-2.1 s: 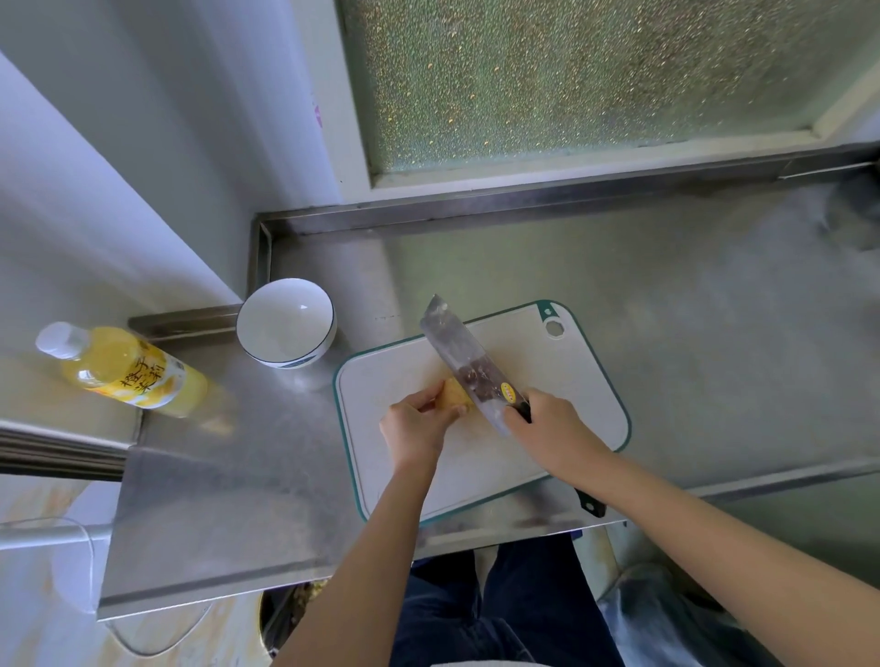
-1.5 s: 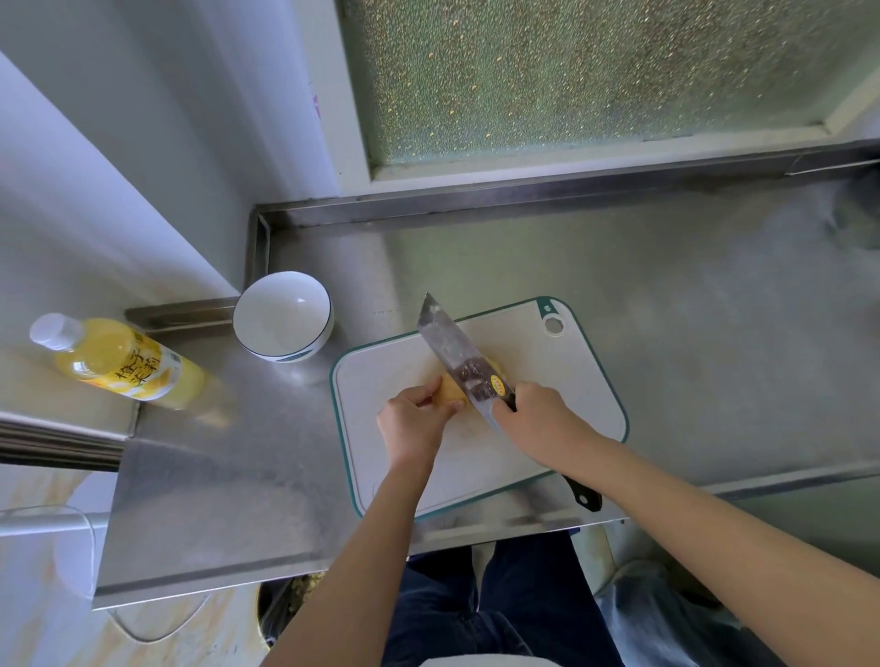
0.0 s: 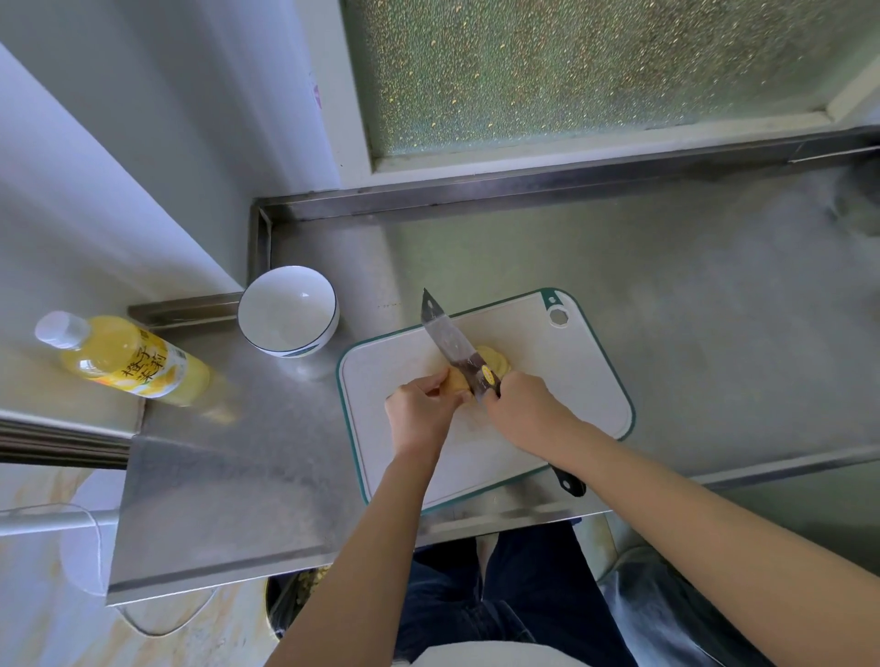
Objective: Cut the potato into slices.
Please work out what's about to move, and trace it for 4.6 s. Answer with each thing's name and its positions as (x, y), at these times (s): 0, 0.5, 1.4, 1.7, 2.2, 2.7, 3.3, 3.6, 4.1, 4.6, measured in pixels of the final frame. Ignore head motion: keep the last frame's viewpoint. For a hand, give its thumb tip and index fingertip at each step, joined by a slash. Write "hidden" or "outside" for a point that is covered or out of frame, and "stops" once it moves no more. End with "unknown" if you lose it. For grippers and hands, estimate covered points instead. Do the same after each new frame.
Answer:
kitchen knife with black handle: (485, 380) (485, 382) (469, 379) (471, 379) (502, 380) (508, 374) (500, 376) (500, 379) (496, 374) (478, 367)
left hand: (466, 393)/(445, 371) (464, 391)/(445, 371) (465, 392)/(446, 371) (463, 388)/(443, 370) (461, 390)/(429, 360) (466, 394)/(444, 376) stops
right hand: (484, 388)/(499, 411) (476, 389)/(498, 414) (467, 388)/(480, 402) (478, 389)/(485, 405) (509, 386)/(515, 397) (510, 383)/(529, 397) (504, 383)/(520, 394) (505, 385)/(526, 398) (500, 378)/(524, 387) (481, 370)/(502, 387)

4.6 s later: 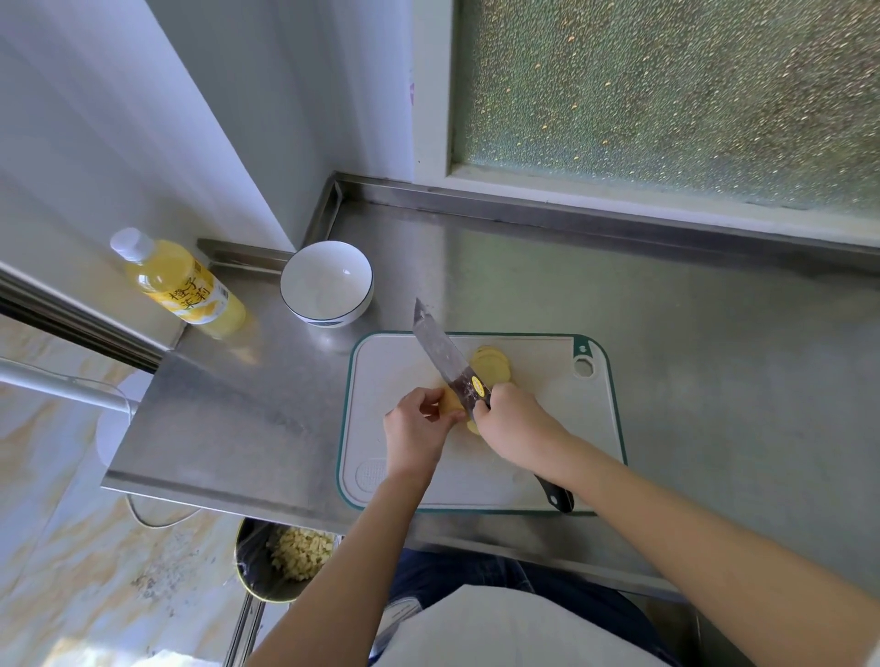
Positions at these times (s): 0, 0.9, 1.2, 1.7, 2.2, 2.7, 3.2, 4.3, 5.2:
kitchen knife with black handle: (476, 392) (492, 413) (479, 400) (505, 428) (474, 405) (495, 432) (485, 420) (510, 411) (507, 425)
left hand: (460, 412)/(444, 394) (461, 412)/(445, 392) (458, 411)/(444, 392) (461, 410)/(447, 389) (461, 414)/(444, 391) (461, 411)/(445, 389) (463, 414)/(451, 393) (459, 416)/(445, 415) (461, 412)/(438, 387)
right hand: (479, 396)/(492, 420) (498, 414)/(514, 436) (483, 406)/(491, 417) (513, 431)/(530, 456) (475, 409)/(483, 424) (500, 435)/(511, 455) (489, 429)/(502, 452) (514, 419)/(531, 436) (513, 439)/(532, 454)

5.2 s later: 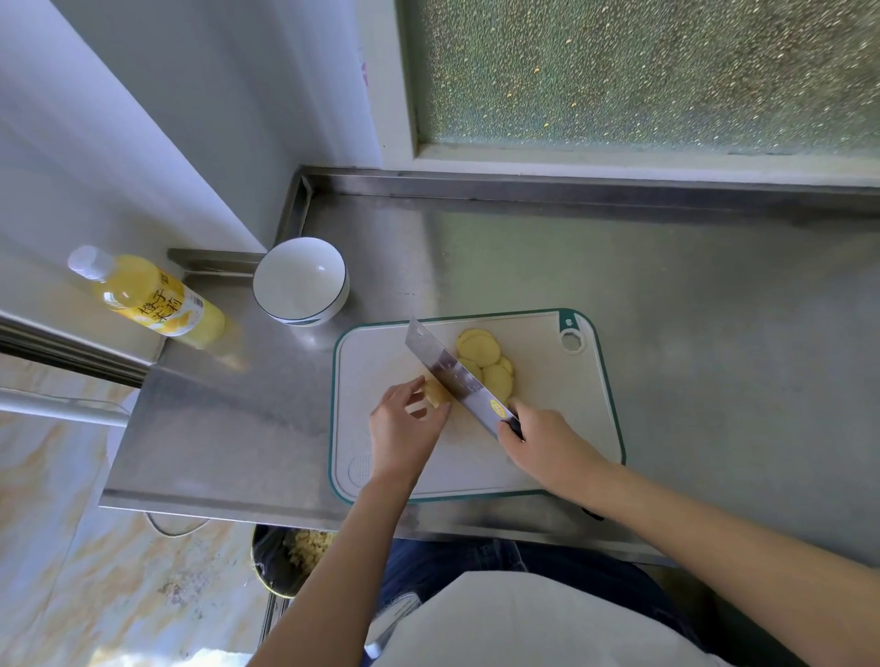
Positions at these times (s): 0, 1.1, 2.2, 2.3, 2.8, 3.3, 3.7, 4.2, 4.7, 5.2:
kitchen knife with black handle: (492, 408) (468, 390) (494, 405) (496, 408) (486, 409) (456, 384) (491, 415) (478, 410) (467, 393) (475, 391)
right hand: (500, 421)/(518, 436) (472, 399)/(490, 418) (505, 416)/(528, 432) (506, 417)/(529, 433) (494, 414)/(512, 432) (460, 392)/(467, 402) (498, 423)/(514, 444) (483, 417)/(492, 443) (472, 402)/(478, 415) (482, 396)/(501, 411)

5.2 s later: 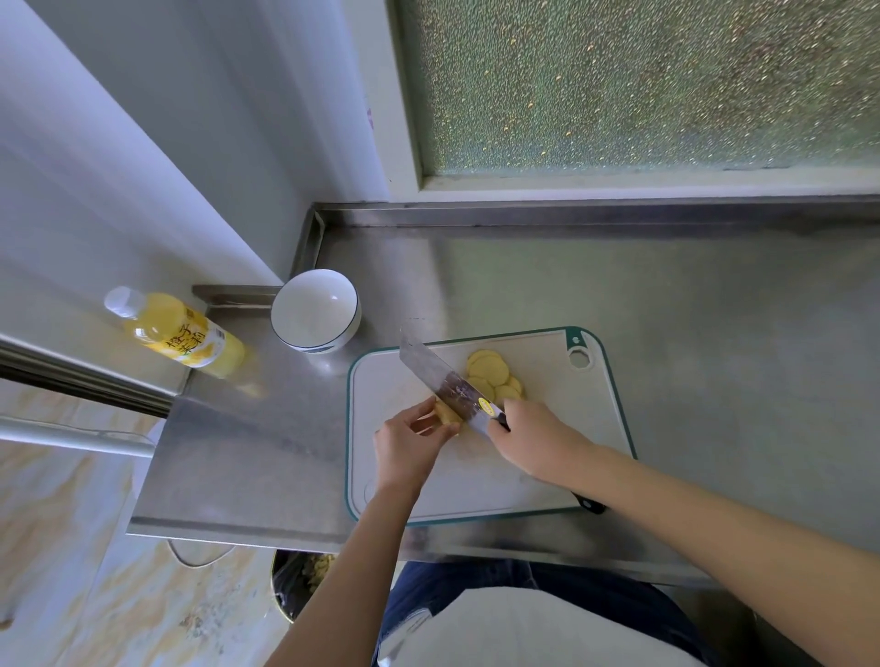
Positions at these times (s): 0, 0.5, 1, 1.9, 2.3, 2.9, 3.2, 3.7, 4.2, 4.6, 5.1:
kitchen knife with black handle: (484, 410) (487, 414) (500, 423) (481, 412) (501, 430) (478, 412) (484, 416) (484, 411) (492, 421) (468, 404) (496, 430)
right hand: (492, 415)/(510, 429) (494, 420)/(513, 434) (508, 429)/(525, 447) (488, 416)/(497, 440) (511, 437)/(530, 455) (483, 422)/(497, 440) (489, 424)/(507, 440) (490, 420)/(514, 435) (500, 427)/(522, 444) (470, 410)/(481, 426) (502, 434)/(523, 453)

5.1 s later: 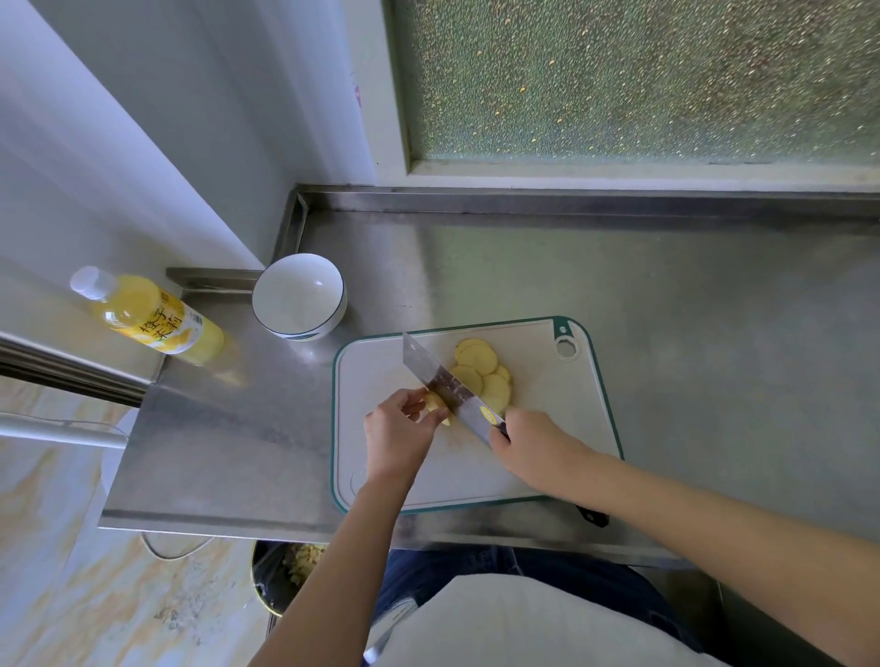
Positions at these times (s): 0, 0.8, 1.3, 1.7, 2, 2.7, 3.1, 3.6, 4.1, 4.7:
kitchen knife with black handle: (485, 418) (451, 396) (478, 422) (466, 415) (477, 405) (483, 403) (489, 407) (485, 408) (461, 389) (481, 406)
left hand: (444, 409)/(427, 395) (445, 412)/(428, 397) (442, 410)/(426, 395) (443, 412)/(427, 398) (441, 415)/(424, 400) (446, 405)/(429, 391) (447, 403)/(428, 389) (448, 403)/(430, 389) (448, 404)/(430, 388) (450, 397)/(433, 377)
right hand: (492, 422)/(513, 441) (452, 407)/(460, 419) (487, 428)/(496, 451) (471, 424)/(480, 444) (481, 413)/(500, 430) (490, 408)/(511, 423) (495, 414)/(516, 430) (492, 414)/(510, 431) (463, 392)/(474, 402) (490, 413)/(502, 436)

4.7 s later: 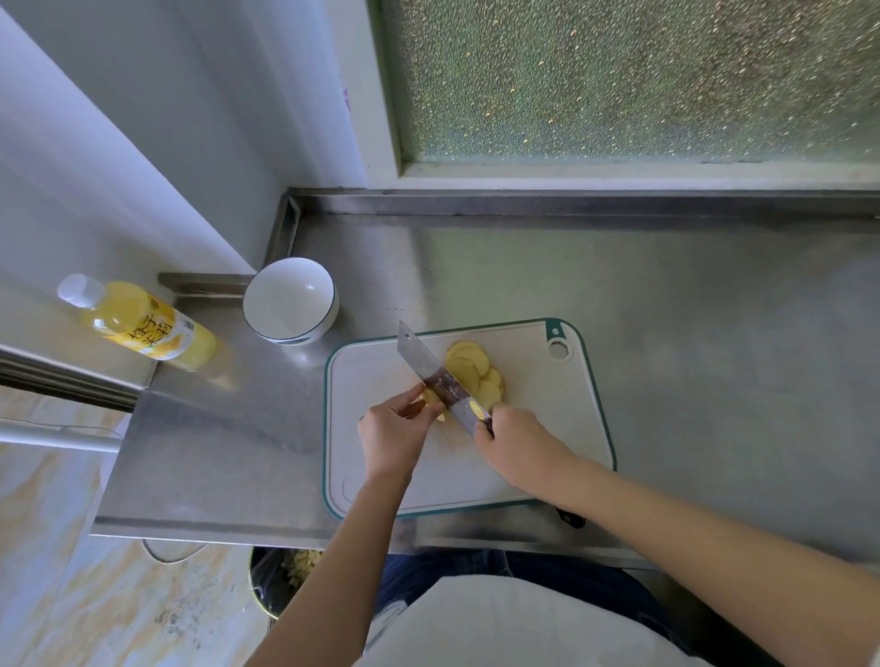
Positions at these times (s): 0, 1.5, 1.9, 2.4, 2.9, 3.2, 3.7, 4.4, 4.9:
kitchen knife with black handle: (472, 410) (447, 403) (457, 395) (472, 405) (478, 412) (477, 415) (463, 397) (479, 412) (471, 409)
right hand: (480, 417)/(492, 440) (451, 413)/(462, 435) (463, 405)/(478, 423) (480, 414)/(501, 430) (485, 421)/(505, 439) (483, 422)/(499, 440) (465, 400)/(472, 414) (484, 420)/(501, 440) (474, 415)/(488, 434)

